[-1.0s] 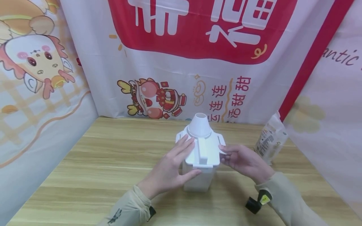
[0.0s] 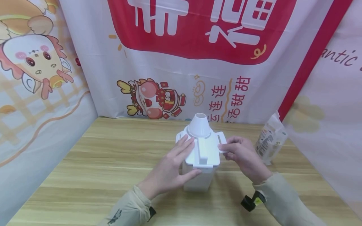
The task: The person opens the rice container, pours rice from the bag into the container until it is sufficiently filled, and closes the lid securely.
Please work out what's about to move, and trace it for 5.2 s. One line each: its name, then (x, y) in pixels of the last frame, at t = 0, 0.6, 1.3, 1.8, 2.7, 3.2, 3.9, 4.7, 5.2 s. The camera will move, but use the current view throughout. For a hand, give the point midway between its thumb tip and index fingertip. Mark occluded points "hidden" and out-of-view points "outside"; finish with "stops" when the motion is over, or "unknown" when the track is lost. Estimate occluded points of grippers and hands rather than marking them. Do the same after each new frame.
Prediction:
right hand: (218, 146) (218, 146) (218, 147) (217, 148) (215, 123) (211, 122) (218, 124) (212, 121) (214, 125)

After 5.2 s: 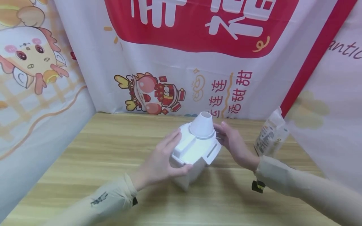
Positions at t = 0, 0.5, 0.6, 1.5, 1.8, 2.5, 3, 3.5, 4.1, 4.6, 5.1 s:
left hand: (184, 149) (182, 147) (180, 144) (173, 140) (172, 138) (172, 136) (162, 129) (157, 134) (151, 138) (153, 143) (155, 144)
right hand: (213, 122) (214, 129) (213, 130) (216, 144) (215, 146) (216, 145) (208, 140) stops

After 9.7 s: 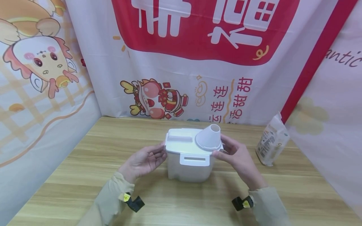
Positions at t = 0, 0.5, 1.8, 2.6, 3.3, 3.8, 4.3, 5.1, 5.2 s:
left hand: (162, 145) (162, 144) (162, 143) (160, 140) (160, 140) (173, 132) (184, 138) stops
right hand: (211, 143) (212, 142) (211, 142) (212, 142) (211, 142) (215, 140) (224, 145) (219, 145) (219, 144)

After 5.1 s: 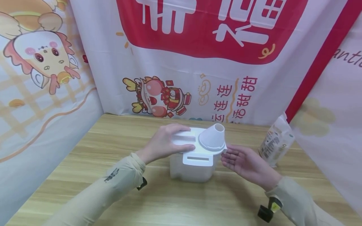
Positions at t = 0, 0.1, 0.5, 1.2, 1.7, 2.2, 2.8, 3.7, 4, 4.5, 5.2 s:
right hand: (223, 146) (223, 145) (222, 145) (221, 145) (222, 146) (222, 146) (222, 145) (225, 143) (225, 144) (223, 148) (215, 156)

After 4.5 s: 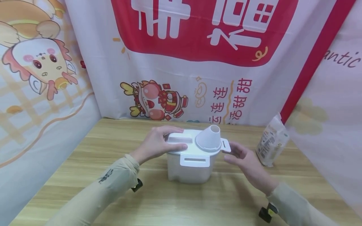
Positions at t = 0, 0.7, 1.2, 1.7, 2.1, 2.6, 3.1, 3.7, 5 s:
right hand: (220, 149) (213, 157) (205, 157) stops

